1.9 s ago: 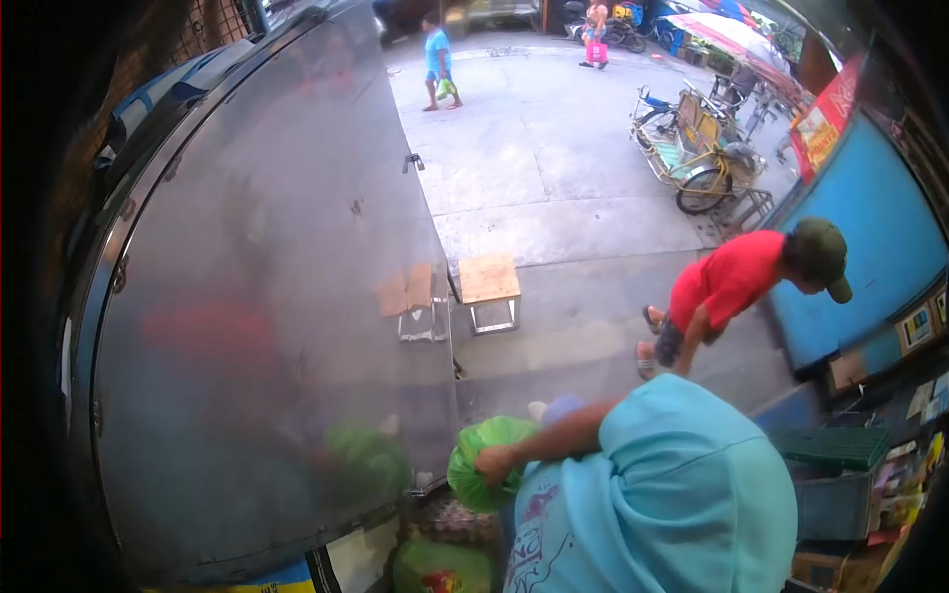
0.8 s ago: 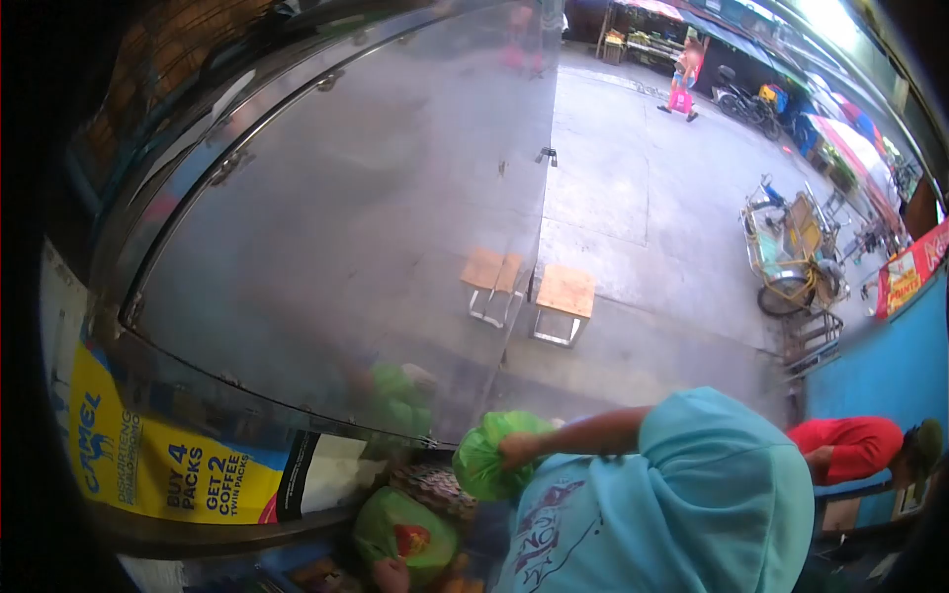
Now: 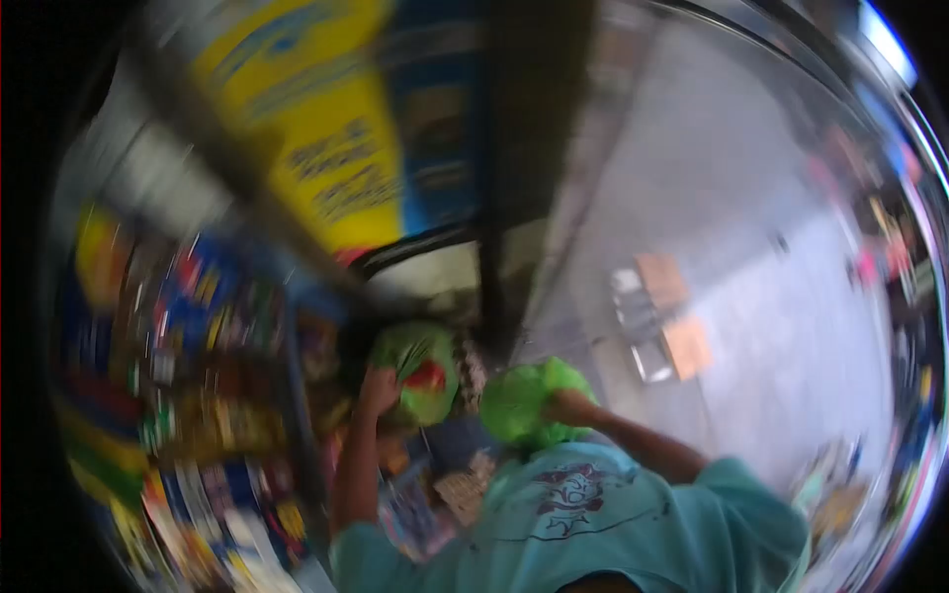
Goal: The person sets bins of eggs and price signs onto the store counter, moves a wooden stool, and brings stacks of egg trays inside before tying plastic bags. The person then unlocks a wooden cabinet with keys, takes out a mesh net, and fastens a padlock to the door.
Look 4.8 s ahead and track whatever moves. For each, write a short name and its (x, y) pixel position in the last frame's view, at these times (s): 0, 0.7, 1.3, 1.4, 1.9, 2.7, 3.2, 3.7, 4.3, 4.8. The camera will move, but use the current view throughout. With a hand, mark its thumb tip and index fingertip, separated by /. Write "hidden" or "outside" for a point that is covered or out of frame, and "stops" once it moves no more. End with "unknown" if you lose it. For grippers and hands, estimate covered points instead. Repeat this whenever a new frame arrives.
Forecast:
bright green tied plastic bag: (534, 403) (445, 383) (380, 356) stops
bunch of keys on a carabiner: hidden hidden hidden hidden (568, 550) outside outside outside outside outside
left hand: (400, 381)/(391, 381) (414, 459)/(422, 452) (525, 552)/(528, 551) (569, 559)/(575, 558) (574, 550)/(570, 550) outside outside outside outside outside
right hand: (543, 410)/(549, 407) (414, 406)/(423, 381) (343, 362)/(329, 345) (341, 344)/(332, 331) (494, 553)/(493, 548) outside outside outside outside outside

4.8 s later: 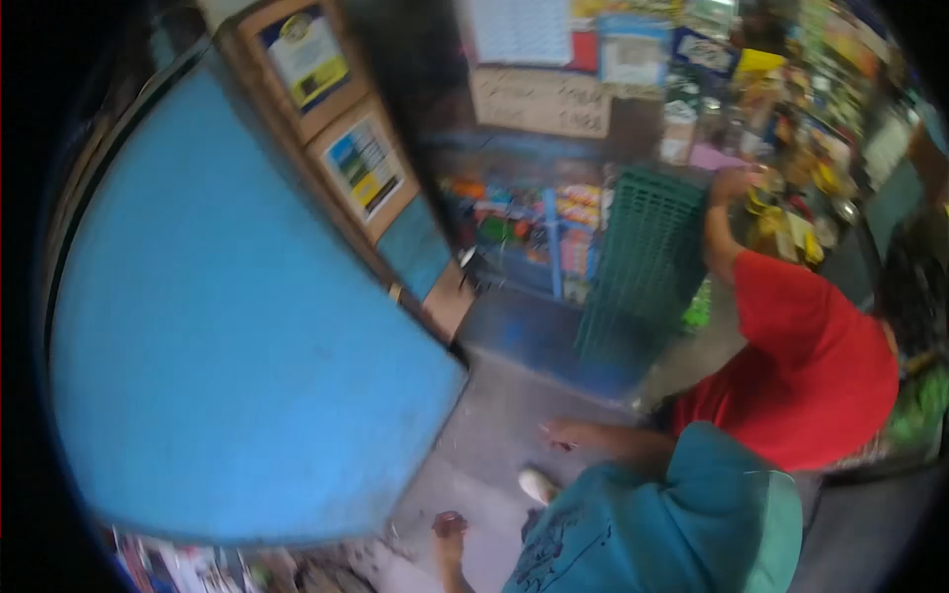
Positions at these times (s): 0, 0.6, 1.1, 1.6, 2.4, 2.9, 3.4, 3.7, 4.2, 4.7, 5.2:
bunch of keys on a carabiner: (555, 434) (555, 278) (424, 146) (408, 135) (466, 163) (394, 174) hidden hidden hidden (671, 230) (750, 291)
small wooden cabinet door with price sticker: (363, 166) (363, 166) (363, 168) (364, 162) (354, 142) (342, 184) (341, 177) (340, 167) (355, 167) (397, 147) (411, 115)
black mesh net: hidden hidden hidden hidden hidden hidden (334, 182) (357, 164) (520, 154) (643, 221) (721, 256)
left hand: (458, 517)/(458, 514) (379, 151)/(376, 128) (366, 174)/(366, 163) (359, 131)/(360, 123) (399, 110)/(390, 109) (347, 152)/(341, 149) (347, 154)/(345, 147) (356, 148)/(353, 137) (344, 119)/(350, 127) (401, 98)/(397, 80) (496, 92)/(498, 77)
right hand: (545, 444)/(536, 434) (542, 282)/(541, 280) (411, 151)/(415, 149) (395, 140)/(400, 138) (451, 167)/(448, 167) (379, 180)/(384, 177) (322, 174)/(324, 160) (362, 186)/(358, 169) (536, 153)/(530, 147) (656, 232)/(647, 225) (724, 285)/(731, 263)

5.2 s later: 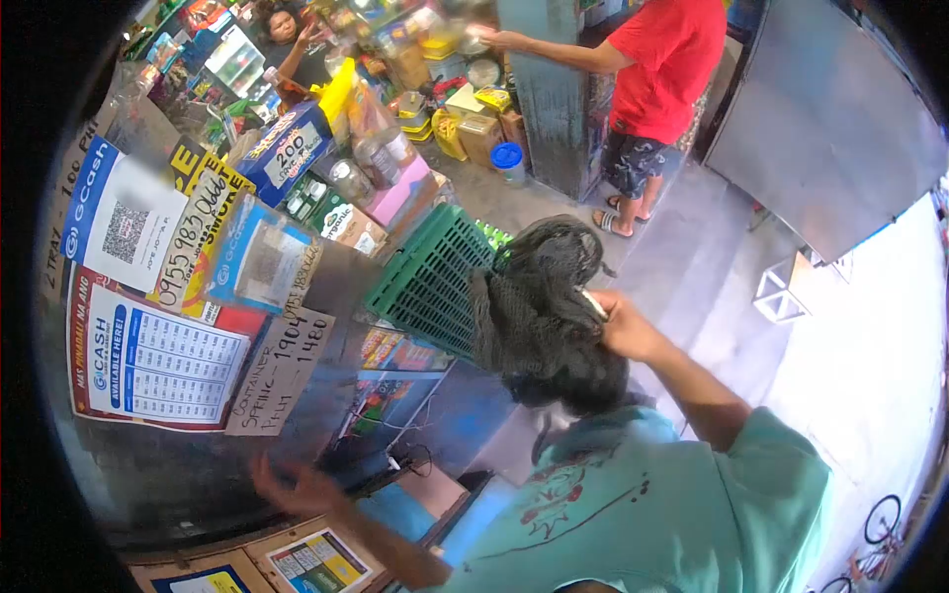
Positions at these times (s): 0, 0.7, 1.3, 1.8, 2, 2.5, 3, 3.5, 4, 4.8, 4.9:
bunch of keys on a carabiner: (593, 304) (836, 173) (861, 121) (836, 54) (820, 28) (761, 11) (745, 2) (716, 47) (689, 4) (690, 47) (690, 56)
black mesh net: (546, 314) (751, 210) (784, 107) (753, 50) (735, 29) (710, 28) (698, 34) (680, 74) (682, 69) (680, 81) (680, 81)
left hand: (282, 458)/(265, 452) (797, 127)/(797, 116) outside outside outside outside outside (687, 6)/(671, 7) (675, 33)/(675, 40) (695, 176)/(692, 186) (693, 174)/(687, 177)
right hand: (576, 328)/(557, 308) (831, 173)/(827, 167) (854, 117)/(854, 118) (826, 49)/(826, 53) (810, 25)/(811, 28) (757, 10)/(760, 15) outside/(741, 3) (714, 42)/(719, 46) (688, 4)/(686, 4) (704, 120)/(698, 120) (705, 131)/(697, 135)

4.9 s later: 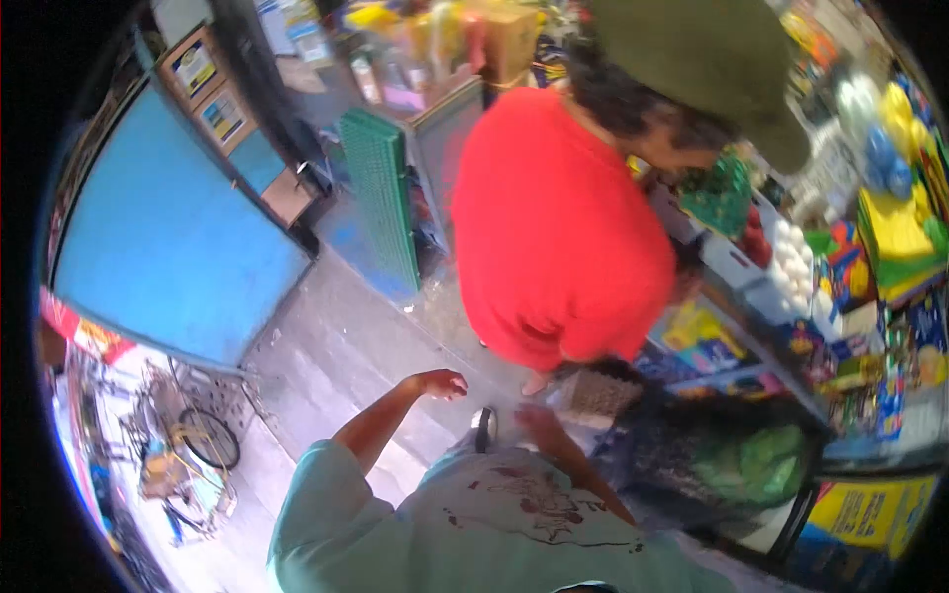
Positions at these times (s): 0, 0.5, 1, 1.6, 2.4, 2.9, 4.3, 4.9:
bunch of keys on a carabiner: (643, 405) (415, 314) (379, 192) (487, 115) (532, 41) outside (428, 45) (351, 77)
hinged wooden counter flap: (704, 92) (704, 92) (704, 92) (704, 92) (743, 127) (677, 43) (517, 127) (517, 127)
left hand: (460, 394)/(466, 390) (430, 348)/(436, 334) (372, 207)/(379, 220) (457, 139)/(462, 135) (467, 95)/(472, 100) (462, 62)/(471, 72) (410, 56)/(415, 63) (338, 99)/(350, 103)
right hand: (513, 418)/(515, 410) (410, 319)/(405, 312) (367, 182)/(382, 173) (480, 107)/(486, 106) (755, 11)/(794, 15) outside (474, 24)/(435, 27) (372, 38)/(351, 58)

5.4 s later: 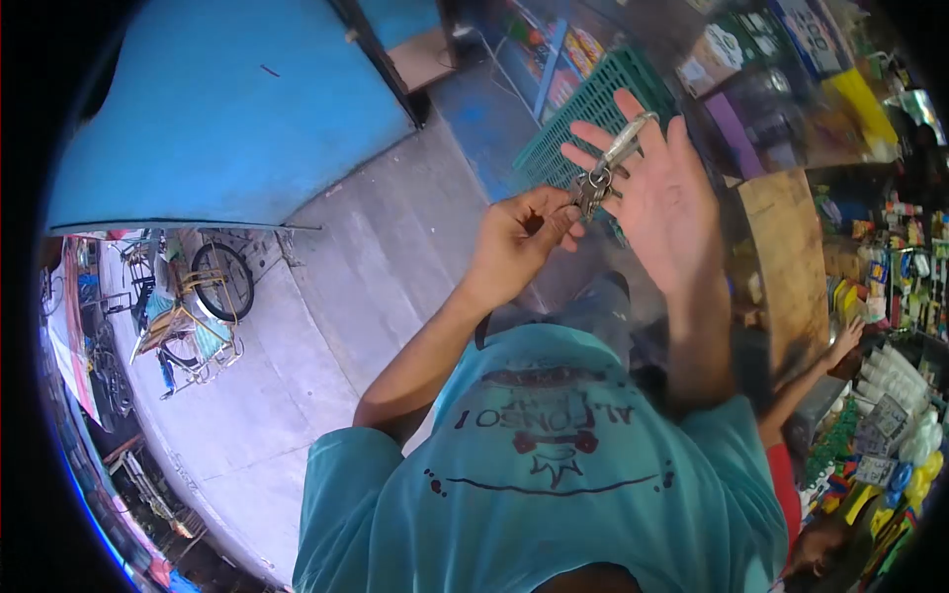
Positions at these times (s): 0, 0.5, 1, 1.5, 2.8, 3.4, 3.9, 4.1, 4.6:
bunch of keys on a carabiner: (596, 181) (433, 228) (373, 275) (345, 203) (347, 0) (321, 6) outside outside (332, 15)
left hand: (574, 212)/(578, 214) (417, 263)/(442, 269) (382, 313)/(358, 296) (331, 238)/(325, 232) (336, 21)/(331, 28) (307, 16)/(311, 19) outside outside (313, 17)/(321, 7)
right hand: (691, 117)/(614, 100) (491, 130)/(429, 142) (389, 207)/(385, 182) (327, 195)/(349, 142) outside outside outside outside (332, 14)/(334, 14)

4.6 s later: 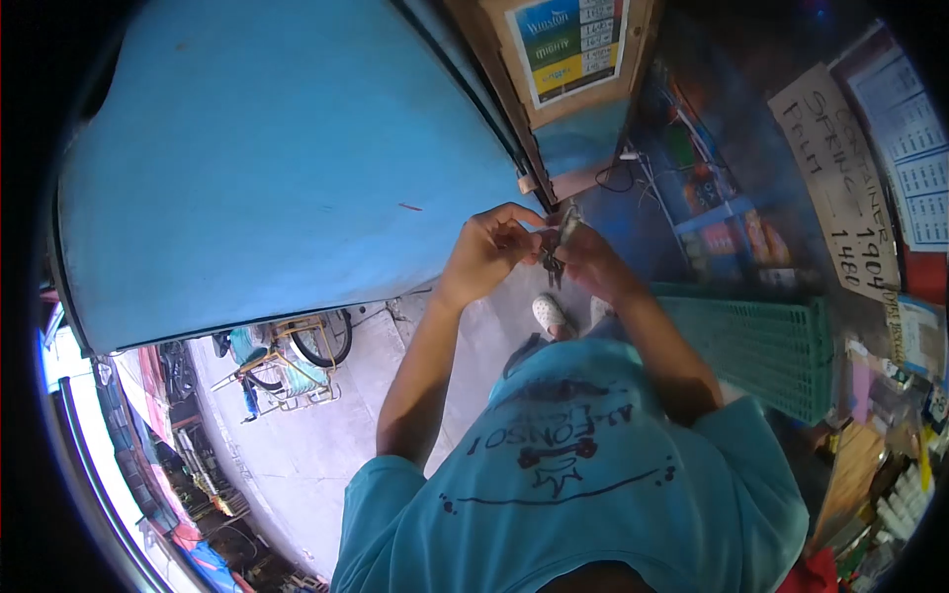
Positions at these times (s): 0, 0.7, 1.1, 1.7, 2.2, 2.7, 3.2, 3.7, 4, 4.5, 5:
bunch of keys on a carabiner: (558, 249) (540, 208) (542, 210) (537, 202) (530, 215) (564, 263) (571, 253) (511, 248) (481, 246) (523, 200) hidden
brass padlock: (525, 184) (525, 184) (528, 183) (527, 182) (529, 191) (559, 252) (572, 241) (551, 210) (541, 195) (526, 173) (522, 171)
left hand: (529, 247)/(539, 228) (509, 180)/(518, 186) (524, 179)/(530, 186) (522, 178)/(527, 186) (526, 182)/(530, 190) (536, 197)/(542, 199) (581, 251)/(587, 231) (520, 238)/(521, 228) (471, 253)/(479, 248) (507, 183)/(512, 186) (513, 167)/(527, 179)
right hand: (558, 249)/(552, 232) (533, 208)/(539, 210) (536, 205)/(542, 207) (529, 196)/(533, 194) (529, 204)/(525, 201) (558, 256)/(557, 264) (578, 259)/(592, 216) (548, 218)/(542, 204) (561, 188)/(555, 198) (526, 175)/(527, 181) (527, 164)/(527, 170)

